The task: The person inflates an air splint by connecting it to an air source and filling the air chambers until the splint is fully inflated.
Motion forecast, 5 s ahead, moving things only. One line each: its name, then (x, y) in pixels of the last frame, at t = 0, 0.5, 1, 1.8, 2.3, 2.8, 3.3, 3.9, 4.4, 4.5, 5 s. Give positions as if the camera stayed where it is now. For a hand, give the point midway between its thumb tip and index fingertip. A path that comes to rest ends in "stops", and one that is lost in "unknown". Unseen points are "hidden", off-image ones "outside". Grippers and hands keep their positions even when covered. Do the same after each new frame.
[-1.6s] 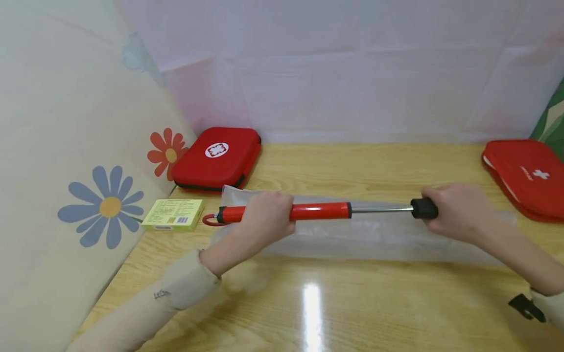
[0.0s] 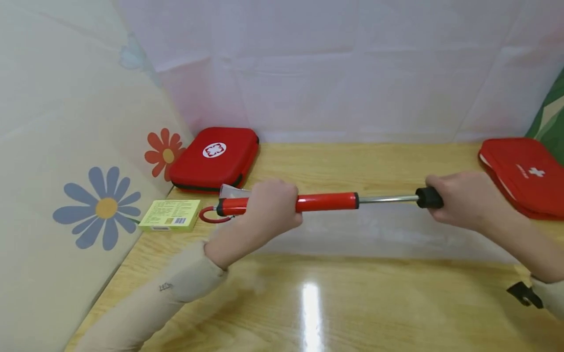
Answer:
red hand air pump: (314, 202) (324, 208) (324, 211) (325, 212) (314, 206) (307, 211) (314, 212) (313, 210) (314, 207) (317, 208) (328, 208)
left hand: (274, 209) (285, 214) (281, 218) (286, 218) (273, 212) (269, 215) (279, 218) (274, 214) (276, 213) (279, 213) (286, 214)
right hand: (411, 201) (373, 208) (373, 212) (375, 213) (391, 208) (397, 214) (370, 212) (378, 210) (387, 209) (380, 210) (368, 210)

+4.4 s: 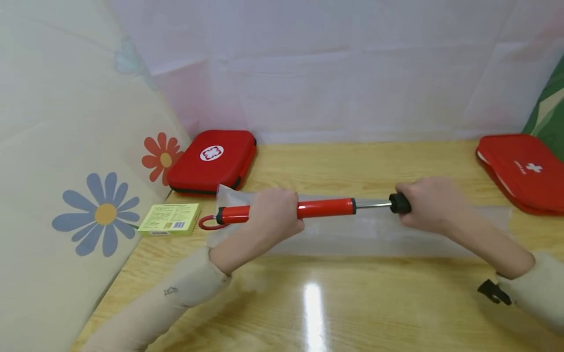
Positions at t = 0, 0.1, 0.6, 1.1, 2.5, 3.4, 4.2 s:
red hand air pump: (312, 208) (315, 209) (326, 209) (305, 207) (319, 204) (314, 202) (318, 207)
right hand: (385, 209) (378, 210) (366, 210) (395, 205) (380, 205) (407, 199) (386, 209)

